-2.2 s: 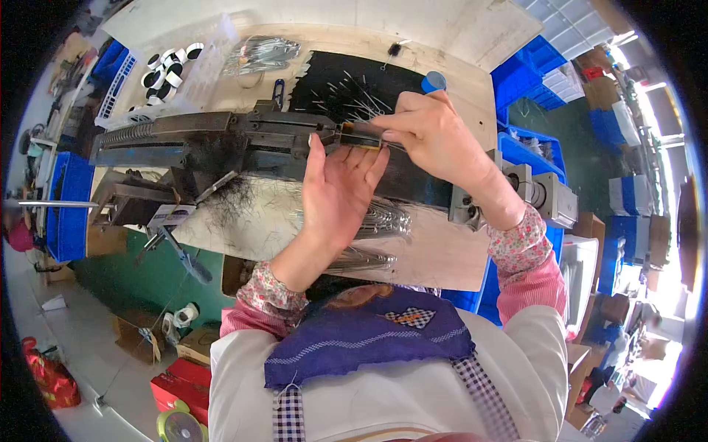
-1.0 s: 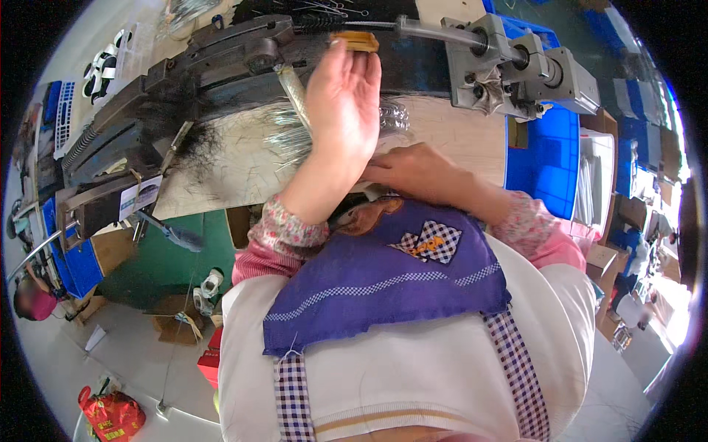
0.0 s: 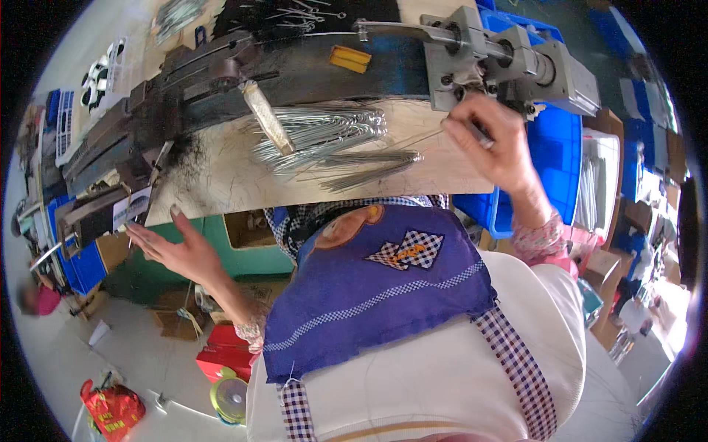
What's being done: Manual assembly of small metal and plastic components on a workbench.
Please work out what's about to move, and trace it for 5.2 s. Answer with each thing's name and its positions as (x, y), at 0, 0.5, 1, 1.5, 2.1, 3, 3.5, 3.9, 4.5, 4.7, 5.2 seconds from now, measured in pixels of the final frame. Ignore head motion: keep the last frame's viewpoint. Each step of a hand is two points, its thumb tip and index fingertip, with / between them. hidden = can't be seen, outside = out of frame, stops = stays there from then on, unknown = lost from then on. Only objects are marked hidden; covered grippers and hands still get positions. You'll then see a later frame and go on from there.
small yellow bristle tray: (350, 59) (350, 59) (350, 59) (350, 59) (350, 59) (368, 88) (422, 52) outside (291, 25) (284, 31) (274, 40)
flat gray metal plate: (480, 134) (378, 17) (329, 56) (343, 38) (268, 38) hidden hidden hidden outside outside (286, 26)
silver clamp lever: (267, 117) (273, 110) (169, 142) (169, 142) (181, 121) (245, 116) stops
dark metal sliding clamp: (208, 66) (208, 66) (208, 66) (208, 66) (199, 66) (190, 72) stops
looped wire brush stem: (310, 34) (310, 34) (285, 47) hidden hidden hidden hidden hidden hidden hidden hidden
looped wire brush stem: (420, 137) hidden hidden hidden hidden (298, 36) stops
left hand: (178, 210)/(129, 223) (256, 140)/(268, 127) (142, 205)/(153, 193) (326, 50)/(320, 54) (161, 97)/(197, 80) (163, 168)/(176, 162) (297, 36)/(315, 49) (335, 29)/(348, 40) (267, 38)/(315, 40) (242, 35)/(323, 13) (214, 71)/(286, 34)
right hand: (445, 127)/(452, 117) (388, 21)/(367, 8) (350, 52)/(337, 44) (352, 34)/(346, 21) (262, 46)/(262, 35) (378, 79)/(384, 70) (436, 37)/(433, 22) outside (292, 14)/(287, 16) (297, 9)/(288, 4) (303, 16)/(294, 12)

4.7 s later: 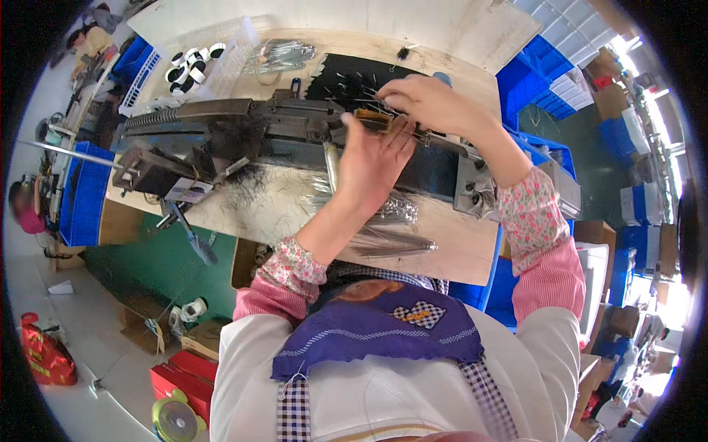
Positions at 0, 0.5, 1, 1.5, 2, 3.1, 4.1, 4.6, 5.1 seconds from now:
small yellow bristle tray: (373, 120) (366, 124) (362, 114) (367, 122) (356, 121) (395, 157) stops
flat gray metal plate: (391, 99) (379, 118) (379, 106) (379, 91) hidden (414, 246) (408, 138) (393, 130) (377, 121)
metal scissors: hidden hidden hidden hidden hidden hidden (313, 132) (408, 159) hidden
blue-handled lever: (200, 248) (200, 248) (200, 248) (200, 248) (200, 248) (167, 248) (199, 246) stops
looped wire brush stem: (386, 129) (386, 129) (386, 129) (386, 129) (386, 129) (386, 129) (385, 97) (384, 83) hidden
left hand: (350, 111)/(401, 117) (319, 126)/(376, 123) (321, 119)/(379, 119) (317, 121)/(370, 116) (333, 110)/(367, 116) (185, 247)/(154, 241) (335, 149)/(340, 168) (402, 165)/(399, 166) (334, 124)/(341, 114)
right hand: (387, 108)/(380, 100) (392, 116)/(387, 111) (375, 131)/(365, 124) (389, 89)/(386, 81) (394, 128)/(396, 117) (409, 248)/(414, 237) (419, 137)/(407, 127) (405, 95)/(403, 87) (367, 123)/(363, 113)

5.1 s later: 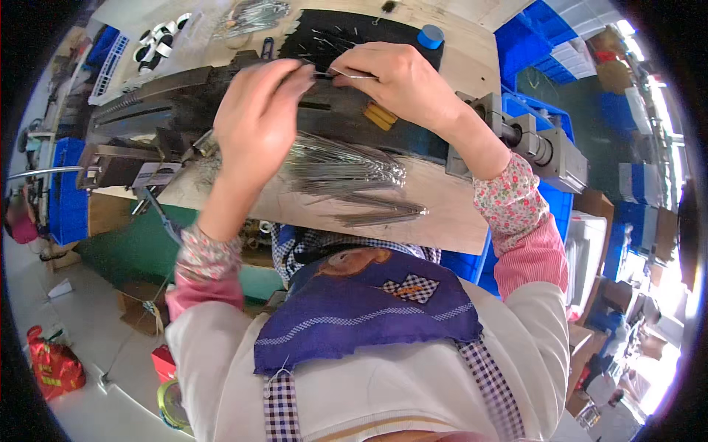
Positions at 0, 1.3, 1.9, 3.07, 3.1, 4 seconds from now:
small yellow bristle tray: (381, 115) (416, 174) (396, 164) (460, 140) (465, 147) (362, 80)
flat gray metal plate: (356, 76) (434, 163) (420, 152) (491, 126) (494, 132) (377, 50)
blue-handled lever: (170, 228) (170, 228) (143, 247) (172, 240) stops
looped wire brush stem: (325, 74) (363, 85) stops
left hand: (303, 83)/(310, 70) (315, 114)/(330, 131) (150, 249)/(121, 253) (385, 100)/(395, 119) (400, 99)/(406, 119) (346, 79)/(388, 84)
right hand: (344, 79)/(339, 69) (420, 166)/(433, 160) (401, 153)/(413, 147) (464, 124)/(468, 127) (465, 125)/(469, 125) (369, 71)/(365, 73)

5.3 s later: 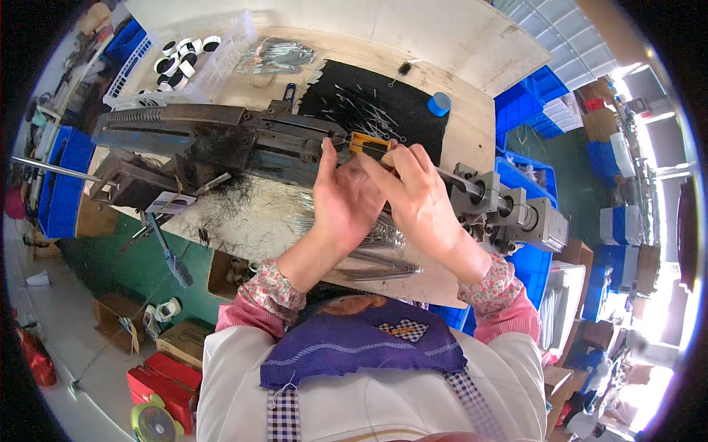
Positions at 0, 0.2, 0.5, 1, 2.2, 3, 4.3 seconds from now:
small yellow bristle tray: (370, 145) (364, 141) (368, 146) (369, 147) (390, 174) (393, 190) (393, 190)
flat gray metal plate: hidden hidden (376, 138) (368, 140) hidden (469, 265) hidden
blue-handled lever: (177, 269) (177, 269) (177, 269) (177, 269) (177, 269) (142, 251) (184, 263)
looped wire brush stem: (382, 152) (382, 152) (382, 152) (382, 152) (382, 152) (382, 152) (388, 102)
left hand: (324, 141)/(386, 144) (326, 139)/(383, 140) (325, 142)/(376, 141) (332, 137)/(378, 139) (372, 169)/(387, 167) (158, 255)/(123, 254) (349, 244)/(347, 250)
right hand: (387, 190)/(371, 162) (393, 160)/(388, 143) (392, 147)/(393, 137) (390, 147)/(393, 141) (412, 259)/(416, 247) (454, 261)/(455, 256) (416, 122)/(411, 112)

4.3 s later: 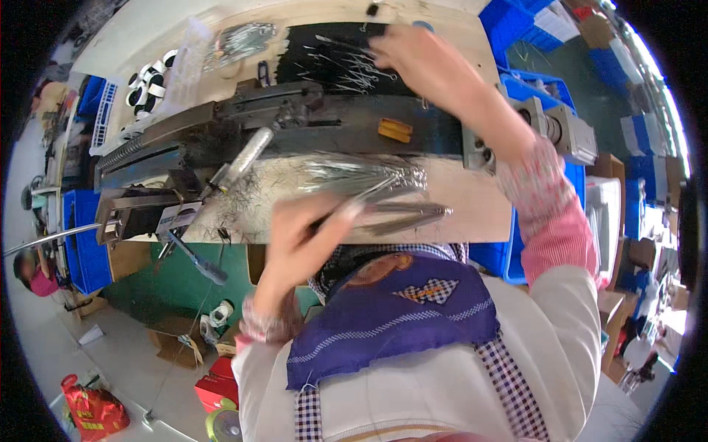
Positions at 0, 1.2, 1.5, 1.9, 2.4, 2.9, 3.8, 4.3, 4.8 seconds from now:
small yellow bristle tray: (395, 130) (395, 130) (391, 119) (455, 156) (372, 72) (360, 94) (343, 95) (330, 94) (355, 107)
flat gray metal plate: hidden hidden hidden (479, 148) (427, 98) (372, 58) (344, 86) hidden hidden
silver clamp lever: (247, 157) (312, 162) (325, 159) stops
left hand: (351, 204)/(355, 210) (317, 176)/(321, 181) (206, 182)/(227, 180) (301, 144)/(320, 148) (352, 96)/(365, 108) (339, 94)/(380, 92) (289, 109)/(347, 89) (286, 106)/(348, 93) (278, 102)/(334, 87)
right hand: (388, 56)/(380, 48) (352, 109)/(339, 97) (395, 111)/(399, 103) (453, 150)/(462, 144) (390, 66)/(372, 56) (367, 81)/(354, 79) (366, 86)/(356, 81) (361, 99)/(349, 91) (358, 116)/(360, 103)

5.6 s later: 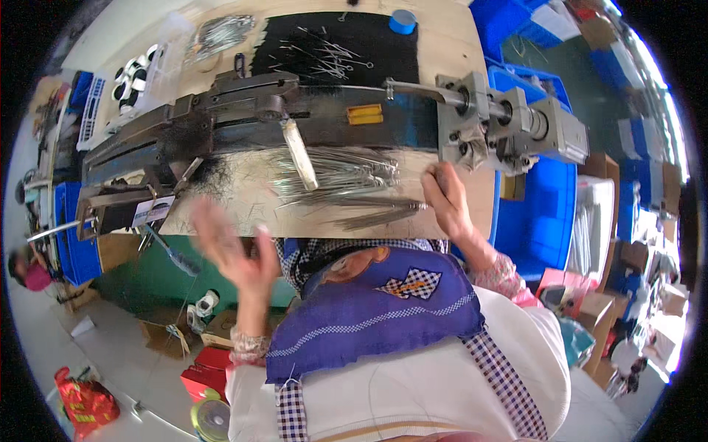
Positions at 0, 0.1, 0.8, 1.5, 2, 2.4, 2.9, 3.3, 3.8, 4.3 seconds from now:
flat gray metal plate: hidden (452, 198) (559, 177) (359, 90) (356, 84) (354, 79) (311, 96) (281, 94) (296, 89) (300, 103)
metal scissors: hidden hidden hidden (312, 133) (353, 149) hidden hidden hidden hidden hidden
silver clamp lever: (299, 154) (299, 154) (299, 154) (299, 154) (299, 154) (299, 154) (299, 154) (299, 154) (192, 146) (280, 148)
blue-handled lever: (183, 262) (155, 244) (150, 258) (162, 282) stops
dark metal sliding clamp: (252, 95) (252, 95) (252, 95) (252, 95) (252, 95) (252, 95) (252, 95) (252, 95) (229, 99) (245, 101)
looped wire brush stem: (343, 86) (343, 86) (343, 86) (323, 83) (331, 23) hidden hidden hidden hidden hidden
left hand: (261, 226)/(220, 205) (181, 245)/(148, 240) (186, 245)/(149, 258) (322, 154)/(341, 159) (345, 166)/(344, 156) (329, 95)/(317, 100) (308, 105)/(309, 102) (271, 166)/(272, 155) (182, 126)/(205, 149) (296, 161)/(294, 159)
right hand: (423, 178)/(425, 174) (431, 193)/(432, 190) (544, 167)/(537, 161) (377, 87)/(361, 80) (357, 36)/(359, 31) (355, 97)/(354, 76) (327, 108)/(338, 93) (292, 102)/(291, 91) (306, 85)/(302, 82) (317, 101)/(307, 86)

